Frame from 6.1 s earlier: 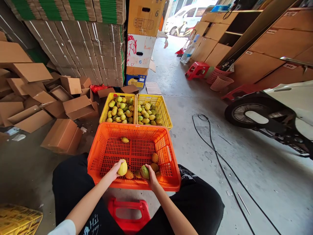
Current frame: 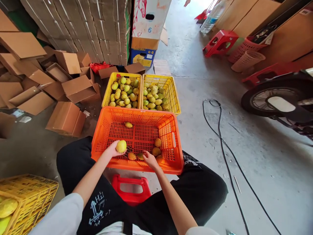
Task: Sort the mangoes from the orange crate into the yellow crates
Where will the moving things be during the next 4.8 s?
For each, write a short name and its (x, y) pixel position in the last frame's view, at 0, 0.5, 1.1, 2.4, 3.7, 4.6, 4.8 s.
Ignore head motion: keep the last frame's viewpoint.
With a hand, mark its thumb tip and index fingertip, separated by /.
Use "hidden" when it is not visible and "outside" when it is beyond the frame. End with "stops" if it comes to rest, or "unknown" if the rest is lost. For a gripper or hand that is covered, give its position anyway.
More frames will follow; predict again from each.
green mango: hidden (143, 155) (142, 156) (142, 156) (167, 143) (162, 138) (160, 138)
yellow mango: (132, 156) (132, 156) (134, 156) (128, 155) (121, 137) (123, 136) (124, 135)
left hand: (121, 138)/(125, 141) (123, 122)/(125, 124) (132, 160)/(135, 154) (131, 153)/(128, 152) (124, 128)/(123, 130) (125, 128)/(126, 130) (124, 126)/(128, 130)

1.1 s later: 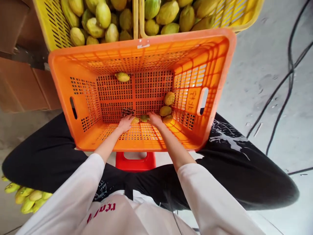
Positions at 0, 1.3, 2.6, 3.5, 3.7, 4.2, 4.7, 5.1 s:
green mango: (145, 118) (144, 119) (183, 125) (175, 115) (172, 119) (168, 126) stops
yellow mango: (134, 120) (127, 119) (99, 128) (106, 119) (105, 119) (106, 123) (105, 122) (105, 127)
left hand: (133, 126)/(136, 118) (130, 118)/(127, 116) (92, 120)/(96, 120) (100, 110)/(105, 112) (98, 108)/(108, 112) (104, 115)/(108, 116) (97, 113)/(112, 114) (93, 122)/(109, 113)
right hand: (148, 121)/(147, 116) (143, 117)/(142, 115) (187, 108)/(176, 111) (182, 103)/(168, 104) (178, 106)/(167, 105) (171, 115)/(162, 110) (173, 115)/(164, 111) (176, 114)/(166, 110)

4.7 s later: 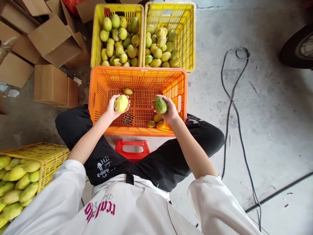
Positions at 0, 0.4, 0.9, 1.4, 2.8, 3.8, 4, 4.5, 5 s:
yellow mango: (121, 104) (123, 102) (124, 102) (123, 102) (123, 105) (123, 105) (123, 106) (124, 108) (125, 110)
left hand: (120, 93)/(128, 96) (121, 91)/(129, 91) (123, 93)/(128, 94) (120, 91)/(129, 95) (128, 99)/(126, 99) (121, 97)/(127, 97) (125, 97)/(127, 100) (125, 101)/(126, 103) (128, 101)/(129, 106)
right hand: (163, 95)/(158, 96) (164, 95)/(159, 96) (161, 96)/(160, 98) (166, 94)/(159, 98) (158, 100)/(159, 100) (160, 98)/(159, 100) (161, 97)/(159, 102) (156, 100)/(156, 103) (159, 98)/(159, 103)

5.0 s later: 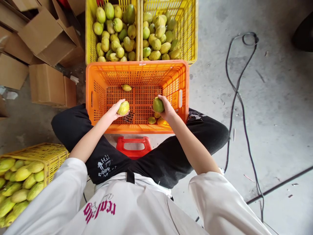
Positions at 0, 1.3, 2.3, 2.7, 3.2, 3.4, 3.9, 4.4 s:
left hand: (126, 99)/(127, 104) (126, 100)/(126, 103) (124, 99)/(128, 103) (129, 101)/(125, 102) (124, 98)/(126, 102) (124, 98)/(126, 102) (121, 103)/(128, 103) (125, 99)/(124, 103)
right hand: (158, 94)/(159, 99) (161, 94)/(158, 99) (159, 94)/(157, 100) (153, 98)/(156, 100) (163, 94)/(160, 99) (163, 94)/(160, 99) (157, 95)/(158, 99) (160, 96)/(156, 99)

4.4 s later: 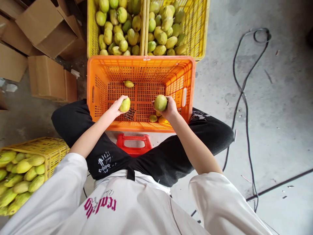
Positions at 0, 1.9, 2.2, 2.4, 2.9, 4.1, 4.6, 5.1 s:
left hand: (128, 96)/(126, 99) (125, 94)/(127, 97) (124, 93)/(130, 98) (126, 91)/(130, 98) (124, 91)/(128, 96) (122, 91)/(128, 96) (130, 93)/(128, 97) (125, 92)/(128, 97)
right hand: (164, 94)/(160, 96) (159, 93)/(156, 98) (162, 92)/(155, 97) (161, 92)/(157, 97) (161, 93)/(156, 98) (163, 92)/(154, 98) (157, 95)/(153, 98) (159, 94)/(155, 99)

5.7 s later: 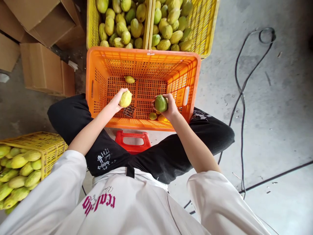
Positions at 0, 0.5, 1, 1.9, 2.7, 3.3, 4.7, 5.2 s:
green mango: (160, 104) (160, 104) (160, 105) (163, 102) (168, 95) (169, 94) (164, 98) (173, 94)
left hand: (128, 88)/(129, 92) (125, 83)/(130, 91) (128, 90)/(129, 93) (124, 87)/(128, 91) (123, 84)/(128, 92) (128, 83)/(128, 86) (120, 82)/(125, 87) (126, 84)/(126, 87)
right hand: (163, 91)/(158, 96) (159, 93)/(157, 95) (161, 92)/(157, 96) (164, 91)/(163, 94) (172, 86)/(168, 89) (174, 83)/(169, 86) (169, 87)/(164, 90) (180, 83)/(174, 85)

